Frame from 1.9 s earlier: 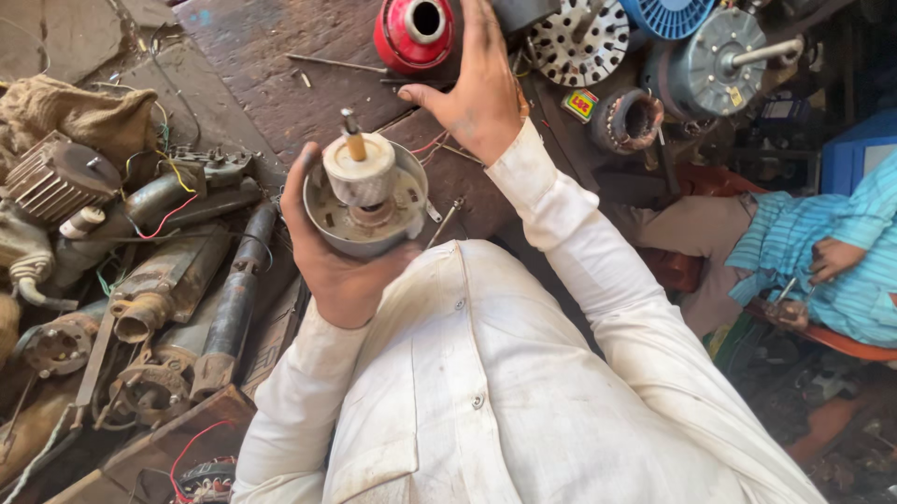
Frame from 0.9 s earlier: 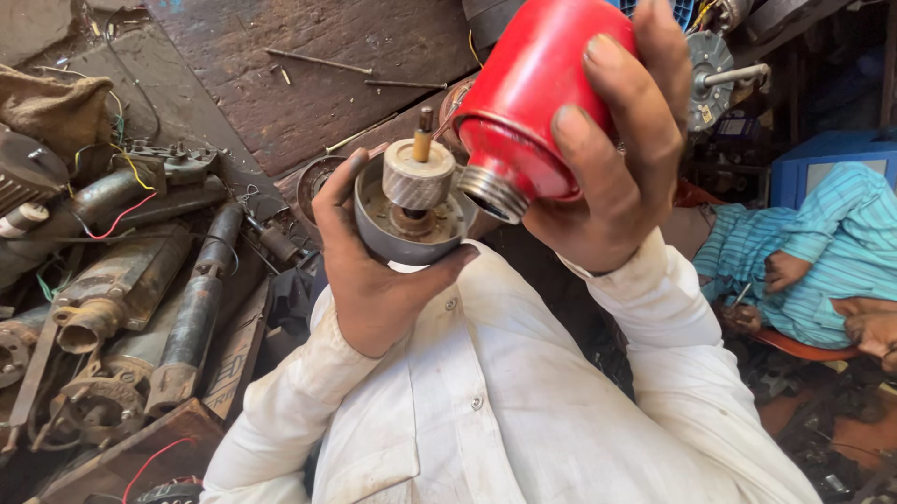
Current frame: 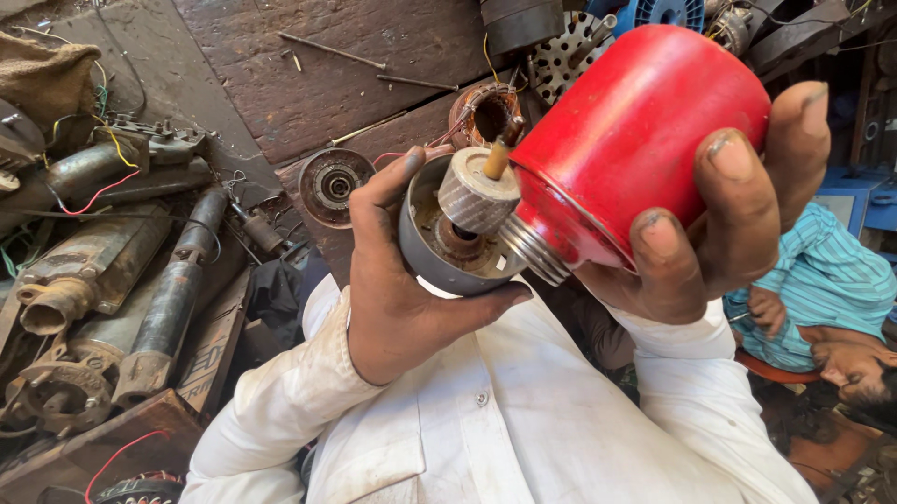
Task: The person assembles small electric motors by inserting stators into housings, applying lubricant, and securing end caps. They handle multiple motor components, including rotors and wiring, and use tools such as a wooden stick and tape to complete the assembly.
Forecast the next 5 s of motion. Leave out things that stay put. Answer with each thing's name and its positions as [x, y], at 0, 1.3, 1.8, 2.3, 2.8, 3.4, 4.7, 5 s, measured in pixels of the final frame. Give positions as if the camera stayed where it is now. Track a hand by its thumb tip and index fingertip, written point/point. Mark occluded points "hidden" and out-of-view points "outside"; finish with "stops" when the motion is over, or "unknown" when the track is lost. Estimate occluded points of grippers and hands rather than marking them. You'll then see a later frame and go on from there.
red oil can: [634, 147] [628, 178] [626, 185] [647, 86] [444, 20] outside stops
grey motor housing with rotor and shaft: [464, 221] [452, 235] [455, 236] [427, 219] [395, 224] [484, 270] [563, 279] [568, 265]
left hand: [520, 298]/[411, 166] [512, 315]/[410, 173] [511, 311]/[412, 172] [470, 292]/[391, 160] [463, 286]/[370, 196] [513, 344]/[522, 226] [596, 329]/[620, 278] [611, 327]/[624, 271]
right hand: [522, 226]/[651, 221] [547, 231]/[656, 277] [565, 212]/[653, 285] [574, 161]/[727, 48] [427, 53]/outside [572, 318]/[587, 307] [645, 320]/[641, 298] [654, 265]/[650, 212]

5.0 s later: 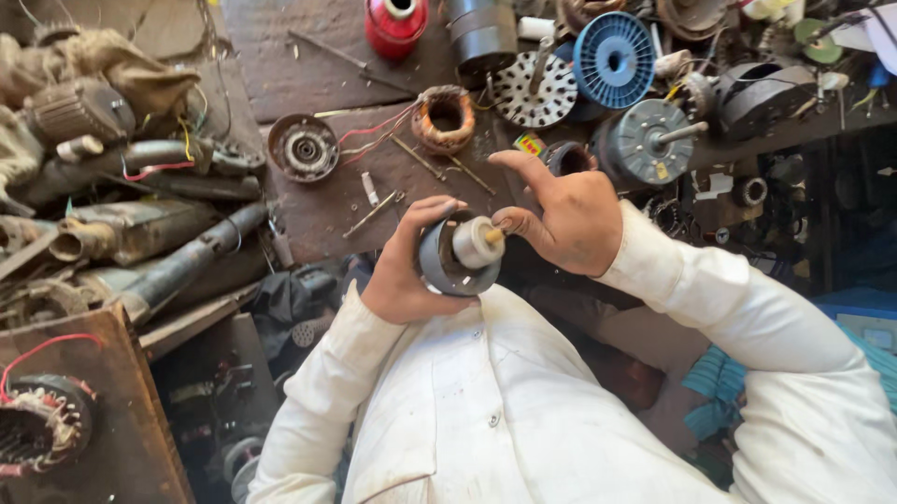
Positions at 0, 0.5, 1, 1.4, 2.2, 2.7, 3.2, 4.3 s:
grey motor housing with rotor and shaft: [461, 253] [261, 98] outside outside [293, 34] stops
copper-wound stator with red wires: [443, 118] [443, 118] [434, 120] [408, 185] [398, 178] [401, 177] [373, 172] [377, 183]
grey motor end cap with bearing: [304, 147] [304, 147] [304, 147] [304, 147] [304, 147] [251, 128] [257, 145] [237, 107]
left hand: [474, 305]/[449, 209] [309, 136]/[223, 64] [268, 32]/outside [267, 37]/outside [278, 153]/[210, 75] [284, 161]/[215, 94] [292, 174]/[223, 95] [267, 152]/[232, 60]
right hand: [498, 225]/[492, 171] [424, 154]/[444, 102] [400, 141]/[426, 122] [376, 199]/[395, 179] [365, 204]/[373, 163] [339, 201]/[337, 187] [319, 154]/[325, 118] [257, 106]/[261, 94]

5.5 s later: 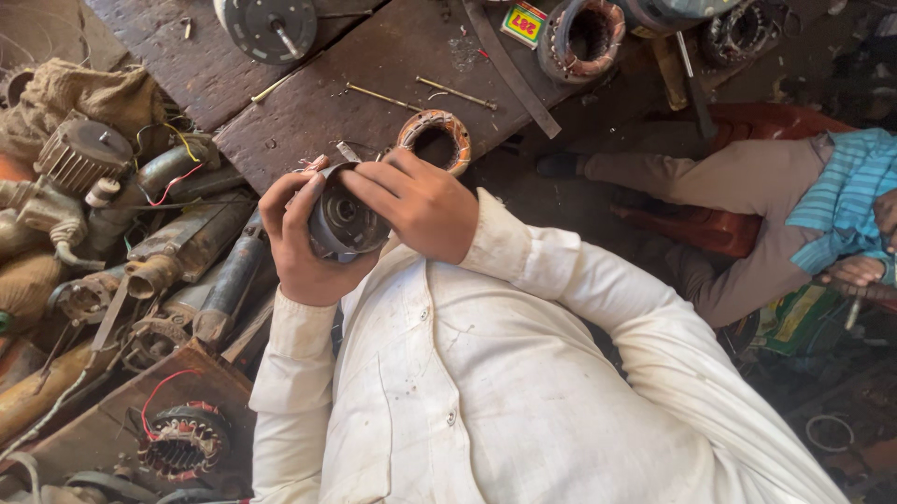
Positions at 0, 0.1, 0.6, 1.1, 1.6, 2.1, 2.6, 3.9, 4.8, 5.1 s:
copper-wound stator with red wires: [435, 143] [435, 143] [435, 143] [435, 143] [435, 143] [435, 143] [435, 143] [396, 193] [370, 188] [358, 162]
grey motor end cap with bearing: [346, 213] [361, 216] [423, 209] [430, 192] [403, 176] [397, 152] [375, 148] [413, 207] [385, 224] [370, 230]
left hand: [379, 229]/[323, 180] [388, 236]/[339, 184] [436, 241]/[385, 198] [394, 231]/[385, 191] [351, 190]/[353, 175] [325, 193]/[340, 168] [307, 219]/[301, 193] [396, 293]/[344, 132] [359, 300]/[353, 123] [355, 288]/[379, 136]
right hand: [383, 208]/[357, 178] [393, 214]/[365, 185] [428, 275]/[403, 189] [453, 237]/[430, 146] [418, 214]/[381, 162] [395, 138]/[392, 114] [371, 196]/[353, 125] [424, 277]/[449, 136] [404, 273]/[380, 191] [378, 288]/[357, 187]

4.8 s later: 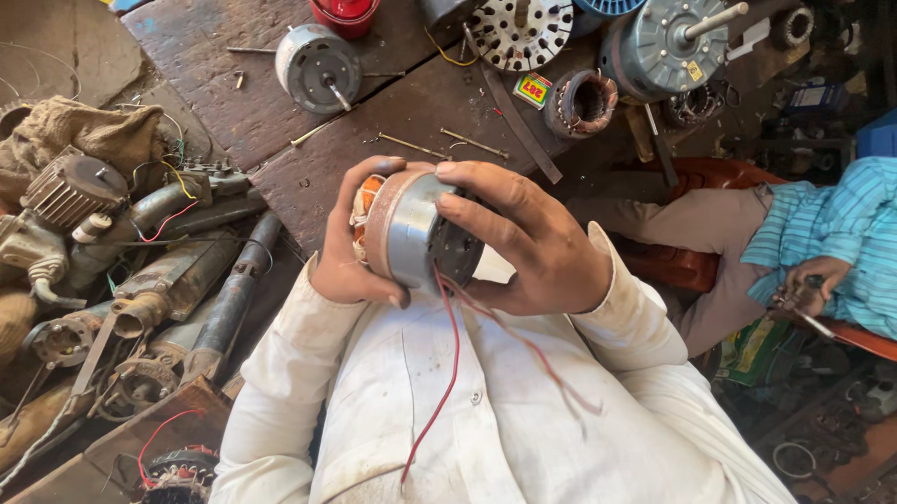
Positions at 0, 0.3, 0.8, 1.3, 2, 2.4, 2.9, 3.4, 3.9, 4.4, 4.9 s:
copper-wound stator with red wires: [384, 221] [374, 199] [381, 192] [406, 193] [417, 202] [409, 218] [438, 257] [460, 258] [418, 182] [444, 187] [418, 225]
grey motor end cap with bearing: [435, 234] [426, 237] [438, 265] [477, 278] [496, 285] [495, 308] [506, 313] [512, 303] [474, 253] [498, 284] [499, 319]
left hand: [399, 306]/[396, 156] [392, 298]/[413, 169] [411, 244]/[424, 188] [461, 247]/[473, 172] [447, 272]/[497, 186] [368, 337]/[476, 177] [415, 369]/[481, 200] [431, 374]/[491, 199] [417, 224]/[467, 160] [377, 305]/[505, 150] [377, 269]/[448, 159]
right hand: [441, 282]/[444, 201] [420, 293]/[428, 195] [429, 308]/[445, 224] [454, 311]/[494, 237] [440, 327]/[532, 225] [437, 358]/[533, 260] [476, 372]/[549, 292] [474, 353]/[573, 294] [409, 300]/[511, 204] [420, 357]/[553, 235] [457, 368]/[509, 295]

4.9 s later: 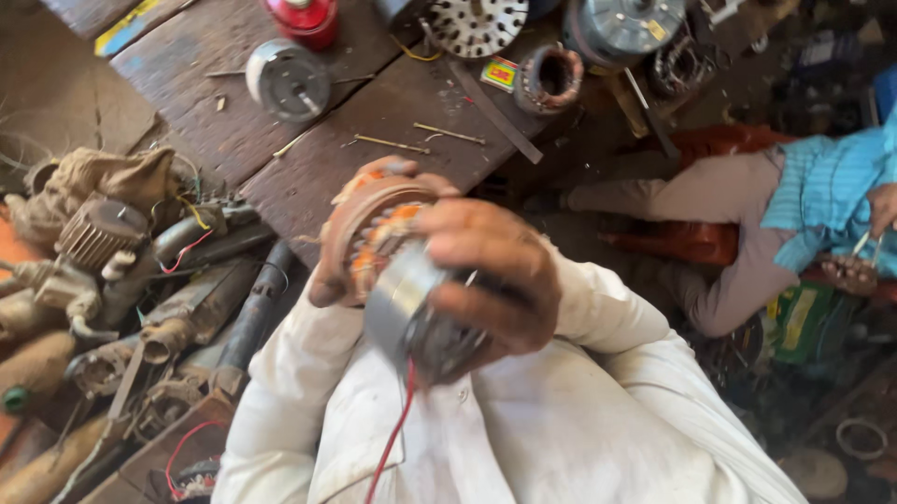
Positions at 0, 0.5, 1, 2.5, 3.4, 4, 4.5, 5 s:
copper-wound stator with red wires: [381, 232] [264, 217] [279, 232] [331, 227] [237, 217] stops
grey motor end cap with bearing: [428, 315] [515, 177] [459, 176] [439, 196] stops
left hand: [331, 280]/[405, 163] [238, 240]/[243, 190] [292, 244]/[251, 203] [237, 324]/[253, 296] [264, 290]/[223, 288] [302, 368]/[267, 376] [400, 272]/[371, 216] [452, 238]/[441, 205]
right hand: [412, 371]/[439, 289] [444, 206]/[515, 144] [429, 206]/[455, 150] [318, 256]/[269, 207] [371, 273]/[363, 270] [364, 244]/[344, 228] [381, 271]/[324, 247] [410, 87]/outside

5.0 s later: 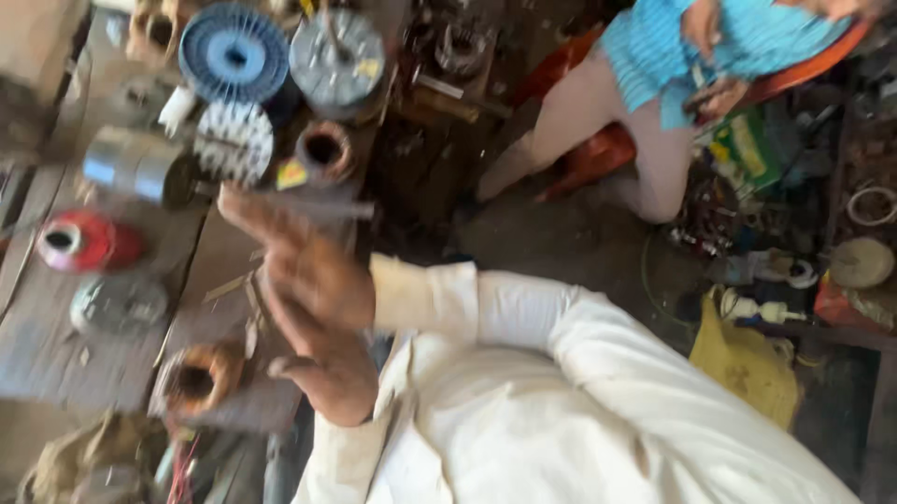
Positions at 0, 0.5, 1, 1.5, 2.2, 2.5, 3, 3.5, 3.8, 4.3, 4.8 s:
roll of masking tape: hidden hidden hidden outside [314, 335] [226, 470] [291, 476] [292, 438] [293, 404] [268, 399] [265, 386]
left hand: [389, 329]/[368, 309] [454, 170]/[434, 176] unknown
right hand: [272, 270]/[228, 216] outside outside outside [392, 332]/[359, 326] [318, 444]/[285, 451] [344, 459]/[291, 476] [348, 442]/[322, 438] [359, 402]/[332, 407] [330, 395]/[294, 408] [317, 395]/[275, 412]

